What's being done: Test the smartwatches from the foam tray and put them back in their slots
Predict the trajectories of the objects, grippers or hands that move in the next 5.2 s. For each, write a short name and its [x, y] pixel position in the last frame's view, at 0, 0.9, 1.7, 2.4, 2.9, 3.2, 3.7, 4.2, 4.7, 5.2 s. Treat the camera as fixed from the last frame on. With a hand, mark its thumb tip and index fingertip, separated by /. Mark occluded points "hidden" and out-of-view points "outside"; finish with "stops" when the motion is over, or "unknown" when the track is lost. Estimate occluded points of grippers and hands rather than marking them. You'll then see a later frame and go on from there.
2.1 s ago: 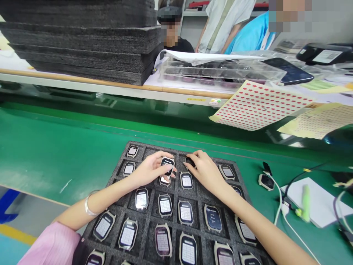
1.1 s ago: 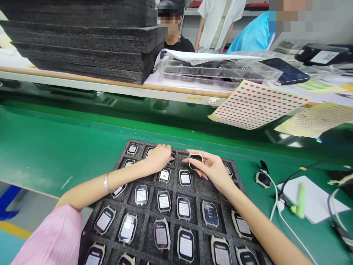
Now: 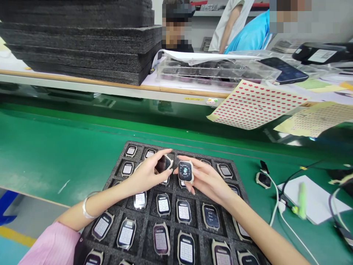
left hand: [170, 171]/[172, 150] [170, 174]/[175, 154] [169, 173]/[174, 155] [169, 172]/[175, 155] [170, 164]/[173, 154] [169, 168]/[175, 155] [172, 170]/[177, 157] [174, 166]/[177, 156] [174, 164]/[176, 156] [170, 159]/[172, 154]
right hand: [191, 169]/[179, 156] [190, 176]/[179, 161] [191, 176]/[179, 163] [191, 176]/[180, 164] [192, 166]/[182, 157] [190, 168]/[183, 155] [188, 171]/[183, 158] stops

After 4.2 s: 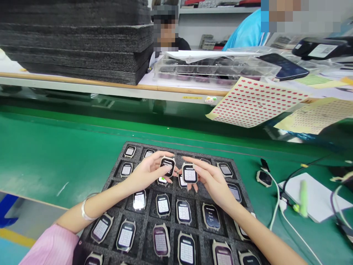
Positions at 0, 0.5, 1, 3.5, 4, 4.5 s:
silver smartwatch body: [190, 173] [190, 173] [189, 173] hidden hidden [207, 183]
left hand: [173, 167]/[175, 156] [172, 165]/[174, 156] [168, 159]/[170, 154] unknown

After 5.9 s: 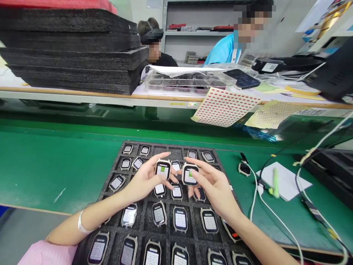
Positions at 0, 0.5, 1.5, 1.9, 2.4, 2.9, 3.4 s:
silver smartwatch body: [190, 174] [185, 175] [175, 152] stops
silver smartwatch body: [163, 170] [161, 166] [161, 151] stops
silver smartwatch body: [145, 150] [145, 150] [145, 149] [145, 149] [149, 147] [163, 157] [165, 166]
silver smartwatch body: [192, 155] [192, 155] [193, 154] [193, 153] [198, 147] [184, 159] [190, 165]
left hand: [171, 173]/[171, 152] [170, 176]/[168, 150] [165, 157]/[166, 147] [144, 153]/[150, 146] [153, 151]/[153, 143] [167, 166]/[170, 150] [165, 173]/[170, 156]
right hand: [190, 170]/[184, 158] [185, 182]/[182, 157] [191, 154]/[187, 148] [190, 158]/[192, 153] [196, 151]/[192, 143] [183, 166]/[181, 150] [189, 159]/[184, 153]

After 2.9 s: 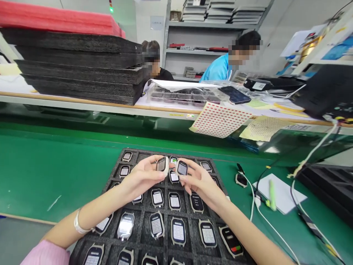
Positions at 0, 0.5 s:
silver smartwatch body: [162, 166] [164, 174]
silver smartwatch body: [182, 168] [187, 174]
left hand: [166, 174]/[169, 159] [164, 181]/[169, 164]
right hand: [181, 175]/[179, 159] [187, 168]/[182, 162]

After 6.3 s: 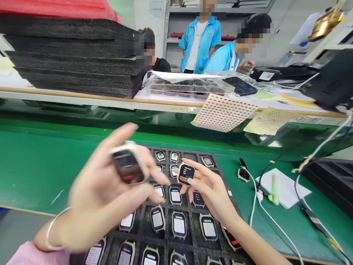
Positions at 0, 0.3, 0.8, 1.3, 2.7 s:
silver smartwatch body: [130, 165] [161, 168] [160, 165] [159, 166] [149, 152]
silver smartwatch body: [186, 174] [188, 172] [187, 174] [188, 176] [188, 155]
left hand: [149, 177]/[143, 135] [171, 179]/[171, 148] [166, 169]/[167, 147] [170, 172]/[166, 148] [154, 157]/[153, 144]
right hand: [188, 178]/[184, 158] [190, 174]/[185, 157] [189, 180]/[185, 158] [192, 177]/[184, 161] [187, 157]/[186, 150]

